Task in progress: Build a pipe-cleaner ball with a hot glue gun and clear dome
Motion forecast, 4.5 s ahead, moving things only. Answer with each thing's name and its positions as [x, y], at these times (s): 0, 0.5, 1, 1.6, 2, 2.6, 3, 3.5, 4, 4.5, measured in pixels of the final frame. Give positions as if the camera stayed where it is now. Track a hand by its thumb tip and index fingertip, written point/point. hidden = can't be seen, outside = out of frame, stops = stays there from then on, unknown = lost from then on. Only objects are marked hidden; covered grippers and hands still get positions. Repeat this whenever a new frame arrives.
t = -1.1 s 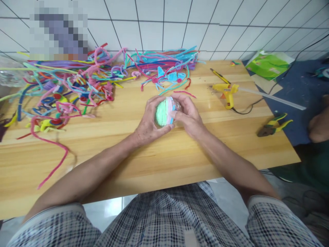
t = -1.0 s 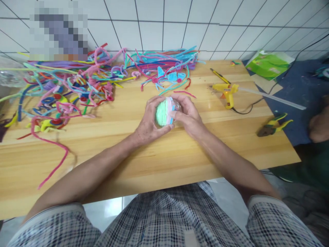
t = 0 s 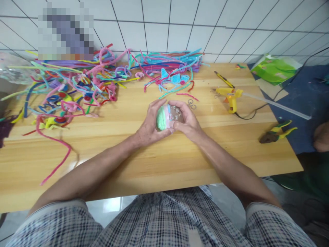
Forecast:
pipe-cleaner ball with clear dome: [169, 117] [169, 119] [168, 119] [163, 115] [163, 115] [161, 114] [165, 118] [167, 119] [167, 118] [164, 110]
left hand: [174, 133]/[169, 103] [174, 130]/[172, 108] [171, 126]/[167, 107] [168, 122]/[163, 104] [165, 117]/[162, 103] [158, 107]/[157, 99] [169, 122]/[167, 106] [170, 124]/[170, 111] [169, 118]/[169, 106] [171, 119]/[166, 98]
right hand: [168, 123]/[169, 104] [178, 109]/[183, 108] [189, 98]/[191, 103] [197, 94]/[201, 105] [174, 119]/[177, 107] [164, 126]/[165, 104] [161, 132]/[165, 101] [162, 135]/[163, 103] [165, 127]/[164, 101] [169, 115]/[166, 96]

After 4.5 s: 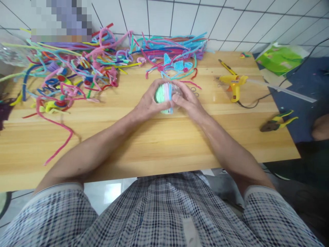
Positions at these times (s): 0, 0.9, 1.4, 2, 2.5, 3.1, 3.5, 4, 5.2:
pipe-cleaner ball with clear dome: [168, 95] [165, 95] [166, 97] [168, 98] [170, 100] [171, 103] [168, 102] [170, 101] [170, 99]
yellow hot glue gun: [234, 84] [234, 84] [234, 84] [234, 84] [234, 84] [234, 84] [234, 84] [236, 84] [201, 97]
left hand: [174, 102]/[169, 83] [163, 81]/[168, 86] [166, 88]/[163, 84] [176, 110]/[171, 88] [177, 112]/[175, 90] [176, 113]/[175, 91] [174, 110]/[173, 89] stops
right hand: [173, 98]/[169, 81] [171, 101]/[171, 83] [170, 104]/[172, 85] [170, 103]/[173, 100] [171, 100]/[173, 102] [172, 102]/[176, 86] [179, 90]/[180, 84] [230, 91]/[234, 89] [195, 108]/[199, 113]

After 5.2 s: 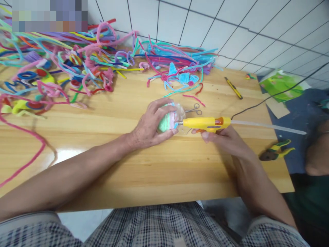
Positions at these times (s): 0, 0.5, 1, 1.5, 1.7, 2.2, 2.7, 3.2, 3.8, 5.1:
yellow hot glue gun: [208, 124] [208, 119] [207, 119] [207, 121] [208, 119] [208, 121] [208, 122] [209, 120] [210, 121] [213, 130]
right hand: [199, 135]/[202, 139] [200, 130]/[203, 136] [199, 129]/[202, 136] [200, 131]/[199, 135] [200, 129]/[199, 133] [201, 131]/[198, 134] [200, 131]/[199, 134] [201, 130]/[199, 133] [200, 130]/[199, 133] [203, 136]/[203, 133]

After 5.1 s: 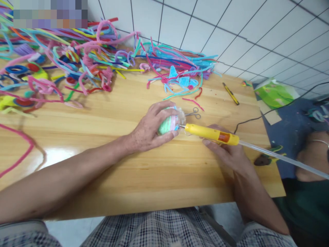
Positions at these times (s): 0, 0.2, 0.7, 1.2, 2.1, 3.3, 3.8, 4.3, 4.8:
yellow hot glue gun: [213, 135] [213, 135] [213, 135] [213, 135] [213, 135] [213, 135] [213, 134] [213, 133] [235, 122]
right hand: [203, 141]/[202, 138] [203, 140]/[202, 139] [203, 141]/[203, 139] [203, 141]/[204, 139] [203, 140]/[204, 141] [202, 140]/[204, 142] [203, 140]/[204, 141] [203, 139]/[204, 142] [215, 127]/[216, 128]

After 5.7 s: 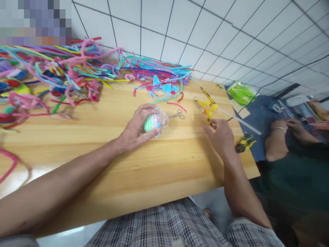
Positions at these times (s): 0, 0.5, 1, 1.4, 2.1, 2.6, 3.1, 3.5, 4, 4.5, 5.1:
small metal scissors: [176, 115] [175, 117] [175, 126] [172, 126] stops
right hand: [202, 124]/[207, 119] [177, 117]/[178, 118] [171, 127]/[175, 130] [167, 130]/[169, 131] stops

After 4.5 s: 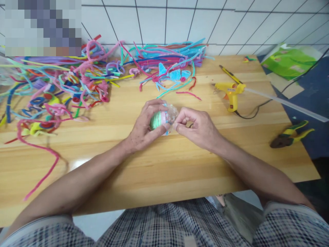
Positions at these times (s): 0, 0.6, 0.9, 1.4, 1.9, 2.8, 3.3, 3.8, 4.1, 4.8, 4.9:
left hand: [169, 127]/[169, 110] [168, 127]/[169, 110] [168, 127]/[169, 110] [169, 129]/[169, 110] [172, 140]/[170, 108] [171, 135]/[170, 108] [171, 144]/[170, 105] [173, 138]/[169, 106] [173, 136]/[170, 107] [169, 127]/[171, 109] [169, 127]/[171, 110]

